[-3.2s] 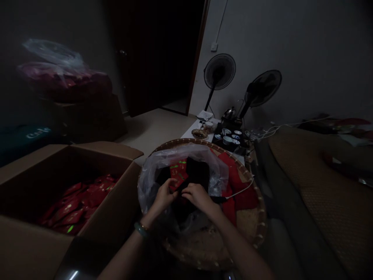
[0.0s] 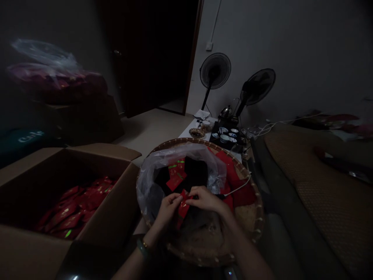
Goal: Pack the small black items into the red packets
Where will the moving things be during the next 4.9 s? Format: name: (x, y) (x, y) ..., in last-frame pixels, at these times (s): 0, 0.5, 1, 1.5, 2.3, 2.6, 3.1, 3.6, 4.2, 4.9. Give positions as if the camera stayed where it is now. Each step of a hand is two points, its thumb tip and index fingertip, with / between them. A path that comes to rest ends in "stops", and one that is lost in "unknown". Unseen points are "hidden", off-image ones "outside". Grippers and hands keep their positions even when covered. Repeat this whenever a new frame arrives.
red foil packet: (183, 208) (183, 204) (181, 203) (175, 206) (175, 207) (172, 208) (178, 210) (173, 206) (171, 206) (176, 210)
black corded heat sealer: (217, 197) (217, 197) (217, 197) (205, 200) (204, 199) (202, 197) (208, 199) (203, 199) (206, 196) (206, 196)
left hand: (184, 197)/(184, 200) (181, 196)/(180, 198) (188, 215)/(185, 200) (178, 212)/(184, 203) (185, 213)/(185, 206) (182, 211)/(183, 200) (180, 214)/(184, 205) (182, 210)/(181, 203) (180, 210)/(179, 201) (176, 196)/(178, 204)
right hand: (186, 202)/(186, 203) (185, 202)/(185, 202) (184, 197)/(185, 194) (187, 215)/(182, 213) (185, 200)/(185, 204) (195, 185)/(193, 179) (185, 208)/(182, 211) (184, 198)/(181, 200) (190, 188)/(187, 185) (177, 196)/(182, 205)

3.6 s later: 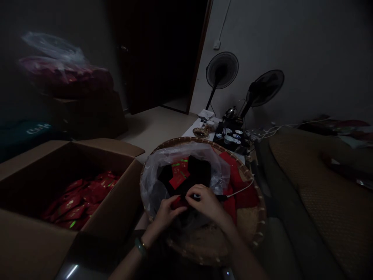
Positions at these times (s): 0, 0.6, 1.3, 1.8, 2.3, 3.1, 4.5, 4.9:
black corded heat sealer: (209, 198) (214, 196) stops
left hand: (186, 208)/(185, 201) (184, 208)/(183, 199) (181, 194)/(182, 202) (179, 188)/(181, 196) (185, 193)/(184, 191) (191, 203)/(187, 203) (189, 207)/(190, 201) (188, 211)/(189, 206)
right hand: (189, 197)/(186, 198) (195, 187)/(192, 184) (182, 194)/(185, 203) (184, 187)/(187, 182) (186, 189)/(186, 192) (187, 190)/(186, 189) (193, 200)/(189, 204) (190, 213)/(188, 211)

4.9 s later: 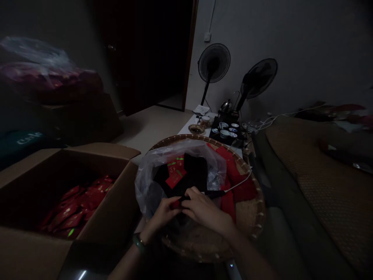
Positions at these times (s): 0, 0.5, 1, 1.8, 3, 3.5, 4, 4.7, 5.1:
red foil packet: (175, 205) (177, 200) (185, 195) (189, 210) (187, 201) (189, 199) (195, 196) stops
black corded heat sealer: (208, 194) (203, 194) (218, 193) (218, 193) (209, 192) (211, 184) stops
left hand: (183, 211)/(184, 206) (184, 199)/(184, 199) (192, 199)/(190, 199) (190, 196)/(191, 198) (192, 195)/(189, 198) (194, 193)/(191, 196) (203, 194)/(199, 198) stops
right hand: (184, 213)/(182, 212) (205, 204)/(200, 189) (190, 191)/(190, 189) (190, 193)/(190, 193) (204, 194)/(201, 186) (206, 176)/(205, 188) (201, 191)/(200, 183) stops

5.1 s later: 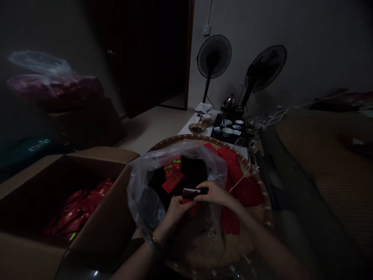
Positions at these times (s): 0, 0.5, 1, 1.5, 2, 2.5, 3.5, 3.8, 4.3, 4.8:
red foil packet: (189, 204) (189, 203) (188, 201) (181, 198) (191, 201) (190, 199) (192, 200) (186, 199) (186, 208) (175, 211)
black corded heat sealer: (200, 191) (204, 195) (204, 198) (204, 195) (203, 189) (204, 189) (205, 193) (208, 192) (207, 205) (207, 205)
left hand: (197, 202)/(194, 206) (198, 209)/(191, 209) (198, 209)/(193, 207) (189, 196)/(186, 196) (200, 204)/(197, 202) (199, 201)/(196, 199) (200, 205)/(197, 204) (194, 204)/(192, 203) (190, 224)/(190, 220) (172, 224)/(175, 226)
right hand: (194, 199)/(194, 190) (193, 195)/(194, 188) (197, 185)/(195, 187) (204, 203)/(195, 185) (196, 196)/(193, 184) (198, 191)/(196, 184) (196, 189)/(197, 190) (202, 195)/(204, 189) (183, 189)/(187, 195) (184, 181)/(182, 190)

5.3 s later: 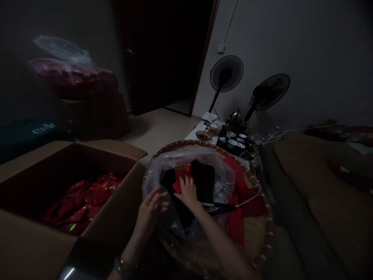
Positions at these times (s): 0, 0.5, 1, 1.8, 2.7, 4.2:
red foil packet: (178, 186) (190, 189) (189, 216) (186, 208) (185, 214) (195, 202)
left hand: (161, 194)/(160, 187) (174, 201)/(170, 189) (186, 210)/(188, 210) (187, 219)/(189, 209) (182, 208)/(182, 205) (182, 205)/(185, 194)
right hand: (177, 192)/(180, 178) (193, 186)/(189, 185) (193, 203)/(189, 193) (191, 207)/(191, 201) (191, 206)/(189, 196) (196, 203)/(191, 204)

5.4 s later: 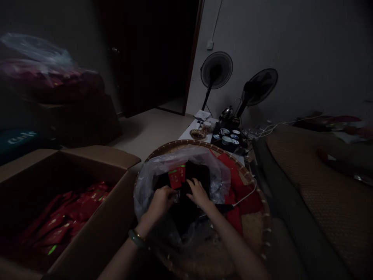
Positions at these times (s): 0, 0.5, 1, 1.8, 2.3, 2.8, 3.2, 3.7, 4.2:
handful of small black items: hidden (187, 186) (193, 190) (188, 196) (183, 194) hidden hidden hidden hidden
right hand: (190, 192)/(187, 180) (189, 189)/(185, 183) (195, 189)/(194, 185) (190, 193)/(185, 189) (187, 196)/(183, 189) (190, 197)/(183, 188) (191, 199)/(186, 192) (190, 193)/(190, 192) (184, 198)/(183, 196)

